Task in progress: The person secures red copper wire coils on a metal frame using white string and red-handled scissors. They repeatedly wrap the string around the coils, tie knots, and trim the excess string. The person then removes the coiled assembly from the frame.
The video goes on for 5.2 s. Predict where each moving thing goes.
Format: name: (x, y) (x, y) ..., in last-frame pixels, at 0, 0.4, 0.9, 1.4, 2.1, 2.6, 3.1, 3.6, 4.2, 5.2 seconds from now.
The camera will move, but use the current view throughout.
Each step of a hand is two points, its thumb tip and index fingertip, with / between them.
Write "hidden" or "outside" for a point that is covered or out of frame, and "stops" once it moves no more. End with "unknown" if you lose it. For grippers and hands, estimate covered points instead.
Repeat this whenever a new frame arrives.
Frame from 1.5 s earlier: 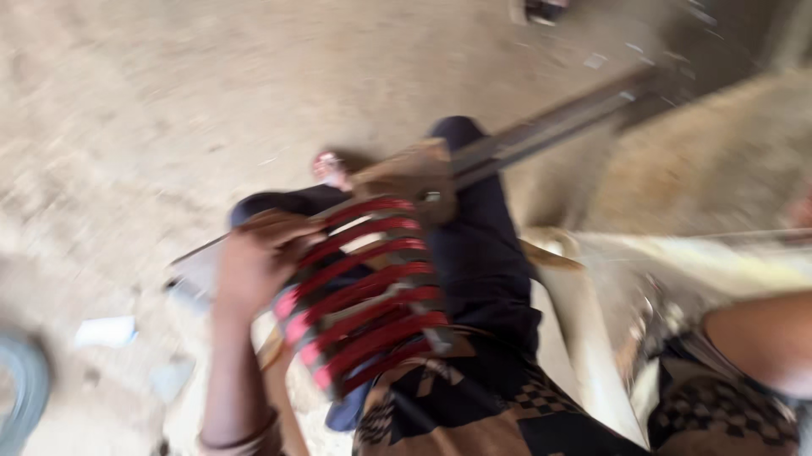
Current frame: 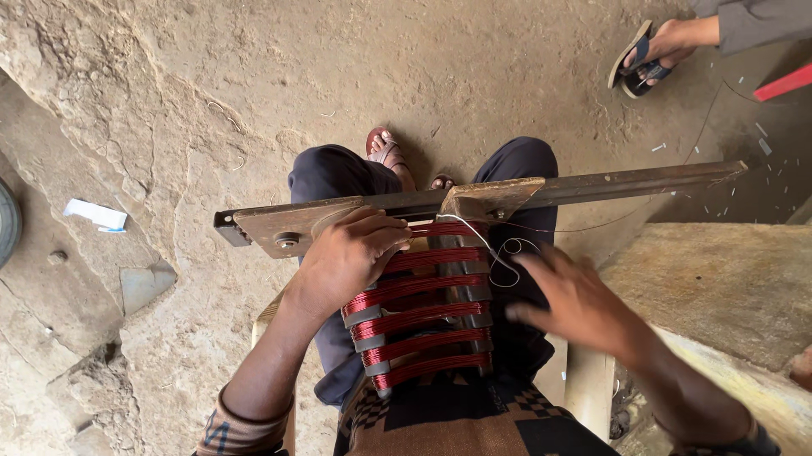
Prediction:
metal winding frame with red copper coils: (425, 260) (424, 263) (423, 267) (420, 267) (419, 264) (417, 268) (421, 267) (416, 267) (430, 252) (409, 268)
white string: (488, 244) (461, 225) (484, 199) (422, 231) (419, 231) (416, 237) (420, 228) (414, 229) (521, 231) (419, 252)
left hand: (394, 253)/(406, 235) (394, 257)/(410, 240) (389, 256)/(412, 240) (397, 255)/(413, 234) (407, 228)/(404, 218) (414, 234)/(407, 216) (421, 250)/(401, 203) (421, 242)/(402, 219) (393, 249)/(415, 246) (411, 238)/(418, 212)
right hand: (509, 312)/(518, 255) (480, 239)/(483, 226) (506, 198)/(507, 200) (426, 224)/(424, 219) (434, 233)/(435, 223) (422, 245)/(424, 231) (419, 215)/(421, 208) (435, 237)/(429, 224) (431, 221)/(429, 222) (424, 250)/(423, 239)

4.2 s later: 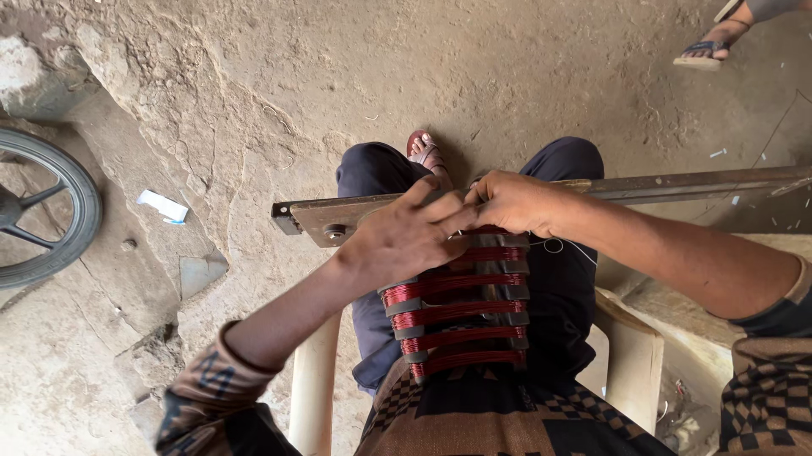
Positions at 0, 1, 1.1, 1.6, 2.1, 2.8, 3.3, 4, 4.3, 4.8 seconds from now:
metal winding frame with red copper coils: (463, 257) (442, 271) (442, 274) (449, 276) (447, 276) (451, 276) (449, 276) (443, 271) (446, 274) (434, 274)
white string: (558, 243) (453, 256) (460, 245) (459, 240) (458, 243) (458, 248) (447, 237) (453, 241) (461, 252) (457, 256)
left hand: (427, 251)/(449, 250) (446, 242)/(455, 217) (451, 247)/(456, 224) (447, 244)/(448, 227) (450, 252)/(448, 233) (441, 251)/(449, 237) (449, 248)/(449, 226) (430, 231)/(443, 213) (447, 248)/(457, 246) (464, 234)/(469, 229)
right hand: (466, 227)/(463, 228) (458, 255)/(458, 244) (466, 259)/(467, 248) (460, 245)/(463, 228) (466, 245)/(465, 242) (465, 242)/(469, 239) (458, 243)/(455, 237) (465, 276)/(467, 271) (470, 255)/(462, 269) (437, 302)/(461, 301)

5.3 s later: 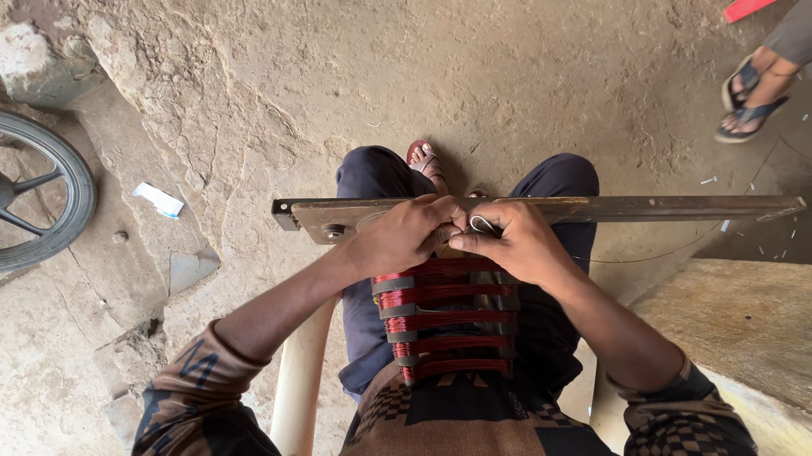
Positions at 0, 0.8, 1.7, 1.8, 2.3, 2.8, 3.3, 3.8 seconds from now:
white string: (480, 224) (463, 234) (486, 209) (485, 211) (452, 246) (447, 247) (450, 243) (454, 236)
left hand: (452, 236)/(456, 222) (442, 256)/(448, 245) (441, 246)/(454, 234) (439, 246)/(453, 233) (436, 242)/(445, 229) (434, 238)/(442, 225) (445, 248)/(443, 241) (441, 257)/(430, 253)
right hand: (452, 243)/(466, 226) (463, 221)/(473, 212) (465, 294)/(465, 276) (476, 279)/(466, 263) (454, 257)/(456, 238) (458, 244)/(467, 237) (456, 244)/(465, 237) (473, 225)/(484, 224)

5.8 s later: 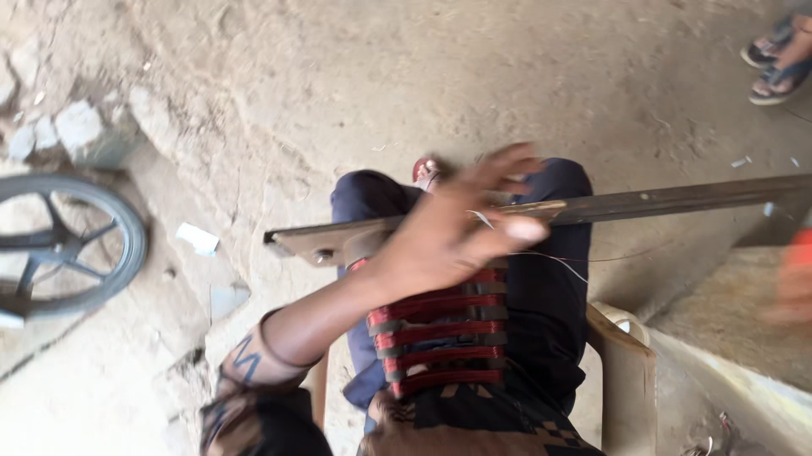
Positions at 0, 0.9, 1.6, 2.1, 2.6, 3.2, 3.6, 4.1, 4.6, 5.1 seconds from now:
metal winding frame with red copper coils: (447, 289) (424, 272) (430, 283) (424, 277) stops
white string: (488, 223) (459, 205) (463, 218) (455, 212) (455, 209) (457, 208) (461, 210) (470, 224) (474, 228) (454, 214)
red-handled scissors: (797, 266) (525, 255) (548, 273) (478, 252) (468, 253) (463, 258) (594, 354) (536, 356) (557, 346) (541, 346)
left hand: (527, 238)/(533, 145) (443, 257)/(425, 230) (419, 248)/(428, 245) (438, 235)/(446, 231) (439, 235)/(445, 229) (445, 213)/(452, 207) (434, 183)/(442, 179) (446, 210)/(456, 203) (452, 223)/(462, 216) (444, 208)/(454, 205)
right hand: (678, 326)/(750, 265) (519, 318)/(509, 298) (558, 327)/(570, 288) (509, 294)/(528, 259) (494, 306)/(521, 259) (485, 311)/(508, 269) (626, 396)/(616, 380) (555, 359)/(545, 344) (588, 402)/(584, 394) (460, 220)/(457, 209)

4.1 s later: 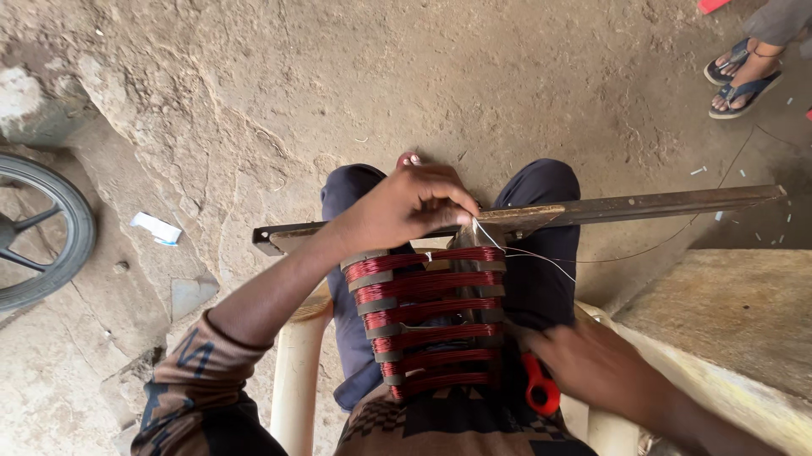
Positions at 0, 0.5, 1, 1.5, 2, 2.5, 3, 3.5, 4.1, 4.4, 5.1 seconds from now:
white string: (492, 238) (497, 243) (476, 227) (445, 259) (443, 258) (430, 265) (437, 263) (475, 264) (525, 265) (439, 267) (435, 291)
red-handled scissors: (534, 367) (554, 356) (533, 370) stops
left hand: (466, 222)/(476, 215) (473, 237)/(483, 229) (467, 220)/(478, 218) (388, 198)/(402, 175) (413, 293)/(447, 288) (410, 283)/(422, 261) (415, 283)/(441, 268) (417, 283)/(439, 283) (430, 285)/(430, 270) (404, 288)/(439, 290) (427, 283)/(442, 264)
right hand: (552, 370)/(541, 354) (583, 412)/(578, 404) (477, 232)/(475, 220) (459, 270)/(454, 257) (460, 266)/(439, 264) (440, 269)/(440, 261) (448, 272)/(445, 268) (460, 276)/(439, 267) (442, 288)/(437, 284) (455, 275)/(432, 275) (456, 305)/(439, 290)

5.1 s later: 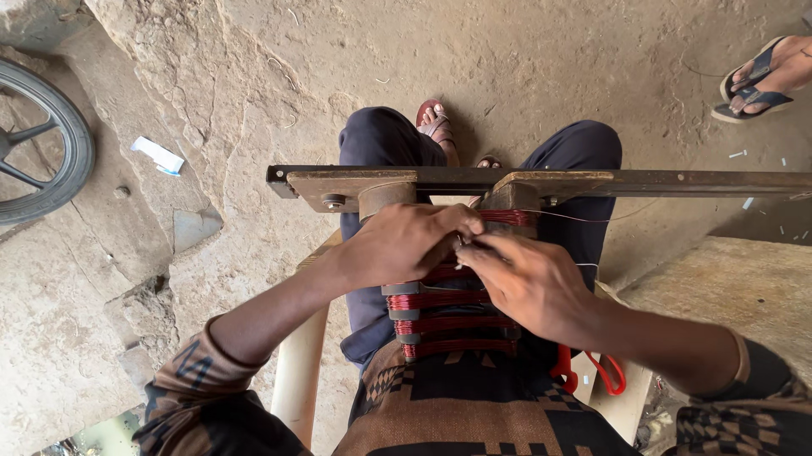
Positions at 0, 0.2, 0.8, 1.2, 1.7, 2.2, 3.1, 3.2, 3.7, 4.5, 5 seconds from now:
metal winding frame with red copper coils: (450, 251) (452, 255) (455, 253) (456, 249) (456, 253) (452, 251) (443, 275) (445, 278) (447, 274) (446, 251) (449, 254)
white string: (461, 253) (469, 246) (465, 239) (460, 240) (464, 243) (459, 251) (467, 226) (466, 229) (461, 246) (458, 237) (456, 237)
left hand: (452, 244)/(471, 225) (459, 242)/(469, 221) (451, 246)/(448, 226) (460, 260)/(463, 226) (460, 264)/(466, 232) (457, 229)/(452, 220) (472, 242)/(475, 227) (474, 243)/(473, 226) (456, 244)/(444, 225) (447, 227)/(442, 218) (451, 232)/(452, 222)
right hand: (480, 270)/(465, 253) (484, 251)/(488, 242) (467, 247)/(471, 234) (471, 244)/(471, 242) (476, 251)/(479, 246) (469, 286)/(471, 284) (465, 253)/(487, 250) (469, 247)/(474, 233) (472, 255)/(470, 241) (465, 239)/(470, 226) (466, 240)/(465, 229)

